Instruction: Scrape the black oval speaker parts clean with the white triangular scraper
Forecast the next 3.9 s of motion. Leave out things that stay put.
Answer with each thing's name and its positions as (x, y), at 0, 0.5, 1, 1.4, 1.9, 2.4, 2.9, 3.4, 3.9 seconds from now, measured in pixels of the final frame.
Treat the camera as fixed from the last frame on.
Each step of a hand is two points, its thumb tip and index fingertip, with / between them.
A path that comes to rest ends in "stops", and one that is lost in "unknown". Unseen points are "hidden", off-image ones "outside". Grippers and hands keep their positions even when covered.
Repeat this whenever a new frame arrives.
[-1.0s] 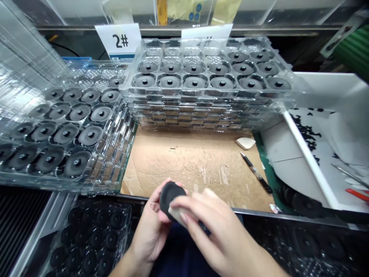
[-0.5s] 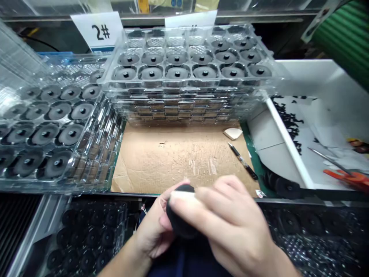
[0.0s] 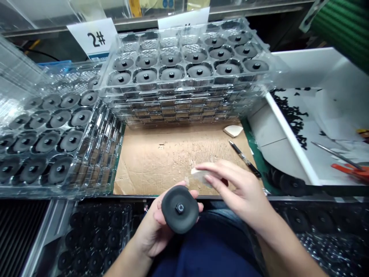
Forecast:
black oval speaker part: (180, 209) (188, 211) (187, 219) (179, 206) (171, 194) (174, 200) (181, 209) (175, 208) (181, 209)
white triangular scraper: (201, 176) (197, 204) (196, 200) (172, 203) (176, 209) (179, 214) (186, 194) (205, 200) (189, 199)
left hand: (165, 213)/(186, 185) (174, 210)/(190, 188) (180, 217)/(197, 194) unknown
right hand: (205, 180)/(193, 175) (215, 204)/(199, 193) (199, 204)/(179, 204) (189, 211)/(168, 207) (194, 189)/(188, 187) (180, 210)/(164, 206) (211, 199)/(187, 194) (211, 198)/(202, 189) (198, 199)/(178, 197)

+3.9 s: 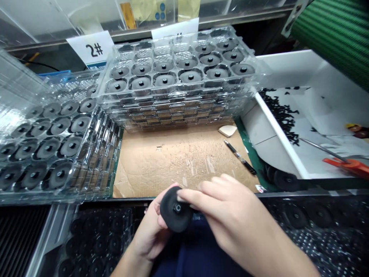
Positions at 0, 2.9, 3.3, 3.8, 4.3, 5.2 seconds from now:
black oval speaker part: (176, 209) (176, 235) (164, 199) (169, 210) (171, 200) (179, 210)
white triangular scraper: (182, 197) hidden (185, 191) (160, 195) (197, 169) (199, 170)
left hand: (165, 220)/(176, 187) (165, 227)/(176, 194) (154, 206)/(162, 182) (165, 211)/(169, 186) (159, 208)/(170, 182) (182, 231)/(163, 183)
right hand: (190, 196)/(172, 196) (175, 222)/(159, 226) (186, 185)/(179, 184) (165, 200)/(153, 195) (202, 168)/(197, 164) (200, 212)/(187, 198)

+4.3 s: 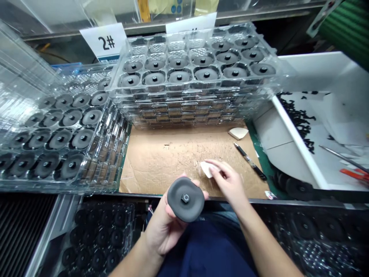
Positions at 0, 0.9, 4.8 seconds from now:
black oval speaker part: (186, 199) (191, 210) hidden
left hand: (175, 207)/(184, 180) (193, 230)/(177, 181) unknown
right hand: (213, 168)/(207, 164) (213, 214)/(200, 198) (253, 222)/(249, 210)

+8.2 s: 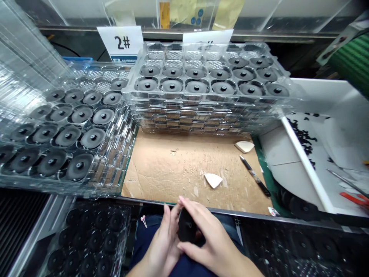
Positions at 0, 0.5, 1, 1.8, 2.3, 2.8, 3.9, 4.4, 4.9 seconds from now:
black oval speaker part: (188, 226) (196, 218) (176, 199) (187, 218) (197, 235) hidden (172, 200) (182, 209) (185, 216)
white triangular scraper: (213, 180) (213, 180) (212, 181) (188, 237) (192, 208) (194, 186) (180, 214) (180, 206) (205, 181)
left hand: (171, 205)/(188, 198) (194, 232)/(194, 208) (164, 200)/(171, 181) (188, 231)/(190, 195) (205, 246)/(206, 218) unknown
right hand: (181, 238)/(179, 197) (199, 218)/(184, 202) (213, 184)/(213, 177) (205, 235)/(184, 226) (203, 222)/(183, 218) (206, 195)/(188, 188) (181, 210)/(166, 209) (205, 211)/(186, 209) (208, 182)/(197, 179)

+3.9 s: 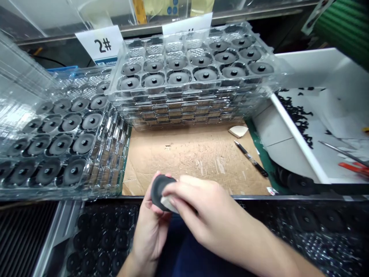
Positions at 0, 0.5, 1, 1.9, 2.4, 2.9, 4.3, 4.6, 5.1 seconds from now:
black oval speaker part: (164, 192) (174, 199) (176, 205) hidden hidden (168, 195) (179, 207) (176, 207) (183, 211)
white triangular scraper: (169, 203) (166, 195) (196, 170) (151, 216) (157, 199) (177, 168) (184, 180) (187, 185) (192, 195)
left hand: (166, 198)/(163, 177) (174, 201)/(176, 181) (161, 206)/(177, 182) unknown
right hand: (167, 199)/(154, 200) (186, 196)/(171, 197) (197, 171)/(187, 170) (173, 217)/(156, 218) (174, 201)/(158, 200) (183, 172)/(171, 172) (196, 179)/(181, 181) (199, 190)/(192, 187) (192, 192)/(179, 193)

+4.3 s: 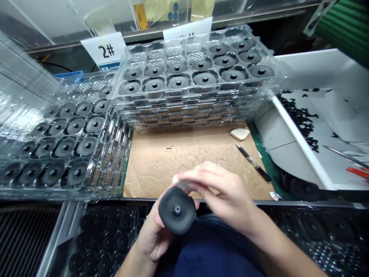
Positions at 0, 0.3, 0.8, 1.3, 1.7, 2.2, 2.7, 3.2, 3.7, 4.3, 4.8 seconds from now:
black oval speaker part: (177, 210) (174, 210) (181, 214) (177, 224) (169, 211) (171, 218) (176, 217) (176, 213) (176, 212) (183, 201) (179, 203)
white triangular scraper: (182, 183) (184, 189) (189, 198) (161, 206) (200, 206) (198, 208) (181, 207) (217, 236) (217, 214) (167, 204) (193, 207)
left hand: (163, 213)/(176, 185) (154, 214)/(173, 185) (172, 215)/(181, 189) (170, 212)/(184, 189) (154, 221)/(167, 187) (157, 234)/(168, 190) (163, 227)/(174, 192) (162, 227)/(174, 187) (166, 222)/(175, 186) (173, 205)/(177, 186) (168, 214)/(173, 183)
right hand: (194, 182)/(179, 184) (199, 193)/(192, 189) (189, 195)/(177, 196) (179, 217)/(162, 214) (202, 202)/(192, 199) (198, 203)/(189, 199) (190, 204)/(172, 207) (213, 228)/(203, 225) (217, 207)/(209, 198) (189, 222)/(171, 211) (197, 206)/(183, 205)

